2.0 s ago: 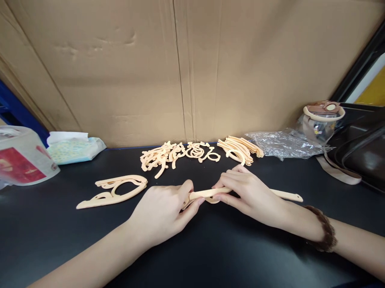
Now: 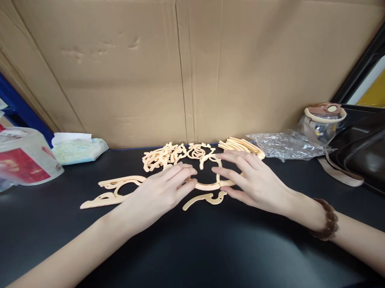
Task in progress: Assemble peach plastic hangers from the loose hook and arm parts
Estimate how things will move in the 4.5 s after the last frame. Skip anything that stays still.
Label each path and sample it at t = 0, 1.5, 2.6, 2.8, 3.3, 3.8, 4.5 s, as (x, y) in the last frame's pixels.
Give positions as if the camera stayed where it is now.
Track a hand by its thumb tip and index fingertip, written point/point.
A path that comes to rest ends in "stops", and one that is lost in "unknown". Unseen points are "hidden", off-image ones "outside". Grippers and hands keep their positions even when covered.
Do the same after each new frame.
peach plastic folding hanger: (206, 186) (198, 189) (196, 214) (196, 224) (175, 205) (168, 212) (165, 214)
peach curved hanger clip piece: (205, 198) (214, 185) (257, 169) (254, 170) (234, 180) (237, 195) (233, 198)
left hand: (180, 185)/(194, 182) (189, 197)/(182, 195) (185, 218)/(197, 221) (199, 212)/(204, 217) (218, 221)/(223, 220) (218, 207)/(219, 207) (219, 207)/(230, 196)
right hand: (225, 185)/(214, 170) (222, 194)/(222, 193) (238, 153)/(238, 154) (231, 169)/(230, 158) (229, 181)/(232, 186) (232, 196)/(241, 210) (234, 203)/(238, 210)

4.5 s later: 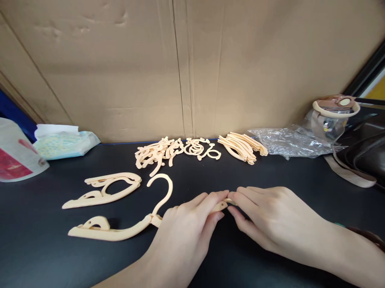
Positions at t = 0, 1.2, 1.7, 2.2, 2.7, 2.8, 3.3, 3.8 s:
peach plastic folding hanger: (154, 219) (195, 211) (187, 204) (221, 197) (241, 245) (241, 240) (247, 198) (246, 199)
peach curved hanger clip piece: (232, 202) (231, 163) (231, 180) hidden hidden hidden hidden hidden
left hand: (216, 211)/(229, 199) (206, 211)/(227, 205) (205, 202)/(221, 199) (205, 213)/(216, 189) (219, 241)/(239, 197) (222, 244)/(239, 197) (208, 212)/(231, 194) (212, 216)/(229, 185)
right hand: (233, 208)/(238, 215) (244, 167)/(235, 169) (242, 182)/(226, 178) (243, 151)/(242, 151) (228, 195)/(214, 171) (228, 193)/(214, 169) (247, 148)/(239, 150) (251, 142)/(240, 146)

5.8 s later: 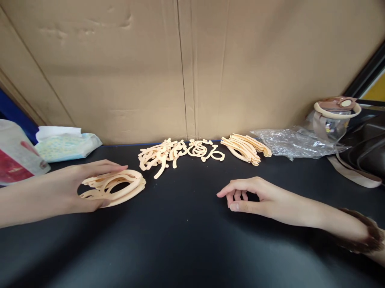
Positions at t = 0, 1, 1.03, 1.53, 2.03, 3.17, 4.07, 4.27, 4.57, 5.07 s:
pair of peach hanger clip pieces: hidden hidden hidden hidden hidden (170, 161) (191, 187) (197, 195) (206, 207) (207, 213)
left hand: (110, 197)/(121, 172) (110, 197)/(126, 170) (110, 198)/(127, 170) (114, 194)/(125, 161) (166, 164)/(154, 157) (173, 165)/(167, 169) unknown
right hand: (231, 207)/(219, 201) (231, 209)/(219, 203) (231, 209)/(219, 203) (233, 211)/(220, 204) (233, 214)/(220, 207) (235, 217)/(221, 209) (234, 217)/(220, 206) (232, 192)/(220, 179) (231, 207)/(223, 192) (232, 207)/(222, 196)

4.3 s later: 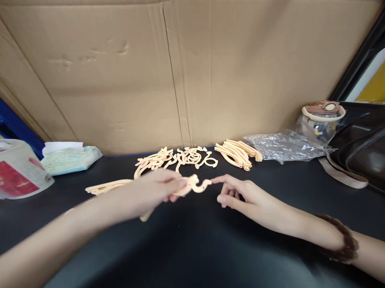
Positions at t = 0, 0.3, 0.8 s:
pair of peach hanger clip pieces: (188, 202) (197, 214) (197, 220)
right hand: (218, 199)/(209, 186) (218, 214)/(212, 199) (220, 214)/(212, 203)

